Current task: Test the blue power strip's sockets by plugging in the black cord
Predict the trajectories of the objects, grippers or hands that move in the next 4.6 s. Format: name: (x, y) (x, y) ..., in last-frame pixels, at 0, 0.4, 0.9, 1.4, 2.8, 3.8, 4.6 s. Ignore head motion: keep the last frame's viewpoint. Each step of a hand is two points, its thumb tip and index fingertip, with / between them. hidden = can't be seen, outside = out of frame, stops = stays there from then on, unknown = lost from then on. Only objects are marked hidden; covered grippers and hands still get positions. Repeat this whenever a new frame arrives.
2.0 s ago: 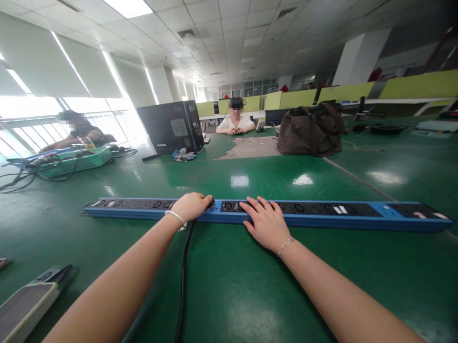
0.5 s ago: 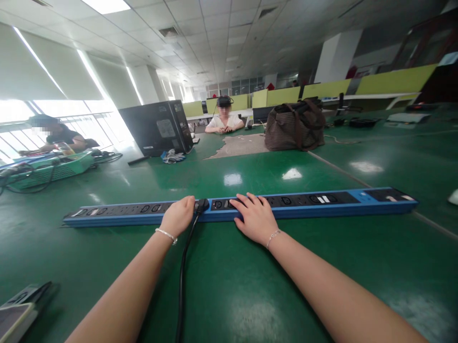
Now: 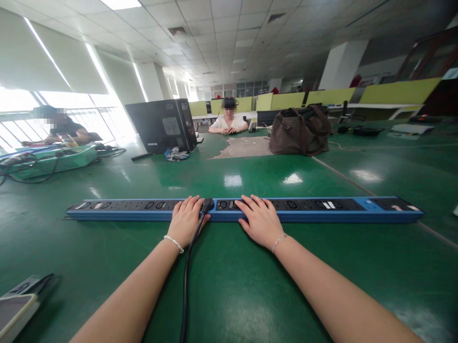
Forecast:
black power cord with plug: (207, 205) (204, 208) (206, 207) (206, 208) (222, 195) (256, 199) (256, 200)
right hand: (240, 219)/(236, 203) (206, 215)/(203, 199) (206, 211)/(202, 199) (204, 212)/(202, 200) (220, 193)/(217, 186) (250, 198)/(247, 191) (250, 201)/(248, 191)

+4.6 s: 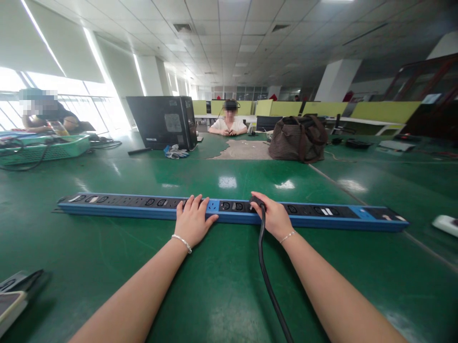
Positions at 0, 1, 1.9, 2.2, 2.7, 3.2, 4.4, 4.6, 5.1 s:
left hand: (215, 214)/(208, 199) (215, 214)/(208, 199) (241, 217)/(237, 201) stops

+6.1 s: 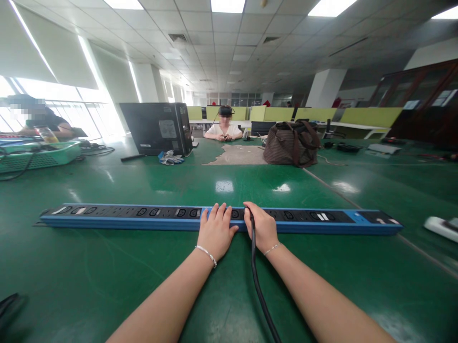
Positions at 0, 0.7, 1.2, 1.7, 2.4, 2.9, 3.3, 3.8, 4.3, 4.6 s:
black power cord with plug: (250, 212) (289, 192) (307, 210) (304, 211) (305, 214) (305, 213) (306, 213) (308, 214) (307, 214) (324, 205)
right hand: (248, 210)/(243, 204) (296, 189)/(287, 183) (313, 204)/(304, 203) (307, 208)/(299, 205) (304, 213)/(296, 207) (302, 214)/(295, 209) (302, 215)/(296, 207) (301, 214)/(301, 204) (302, 212)/(299, 210) (330, 203)/(316, 201)

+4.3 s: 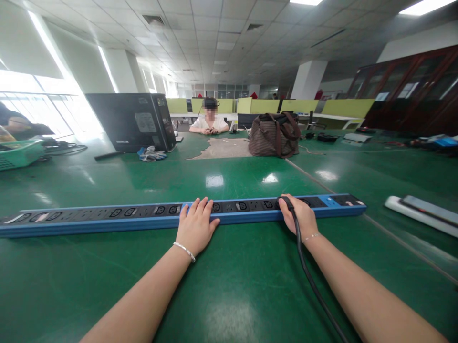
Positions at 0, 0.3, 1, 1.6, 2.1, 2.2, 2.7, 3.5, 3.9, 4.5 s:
black power cord with plug: (286, 202) (301, 193) (322, 197) (321, 197) (320, 197) (320, 197) (321, 198) stops
right hand: (281, 201)/(279, 199) (306, 190)/(294, 189) (325, 195)/(322, 192) (322, 196)/(318, 192) (323, 196)/(318, 192) (322, 196)/(318, 193) (318, 199)/(314, 195) stops

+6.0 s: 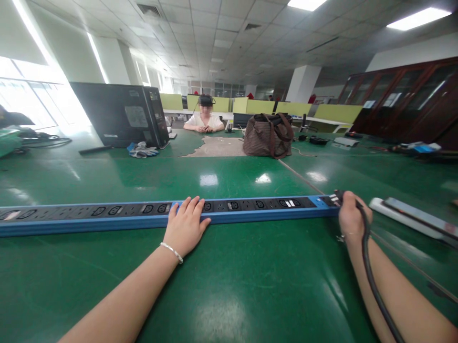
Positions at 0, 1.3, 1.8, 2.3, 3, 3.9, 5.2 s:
black power cord with plug: (339, 197) (321, 199) (322, 200) (321, 199) (323, 200) hidden (312, 199)
right hand: (347, 194)/(339, 195) (321, 200)/(319, 195) (323, 202)/(321, 195) (322, 201)/(320, 194) (322, 201)/(323, 194) unknown

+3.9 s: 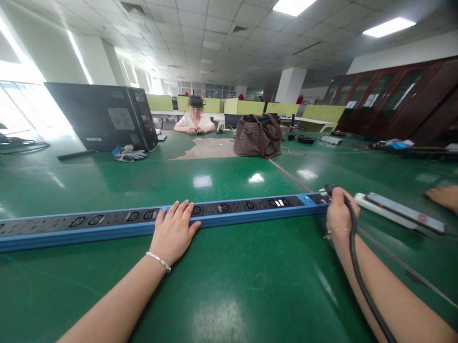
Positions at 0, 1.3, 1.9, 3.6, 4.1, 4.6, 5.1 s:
black power cord with plug: hidden (300, 197) (300, 198) (313, 193) (269, 199) stops

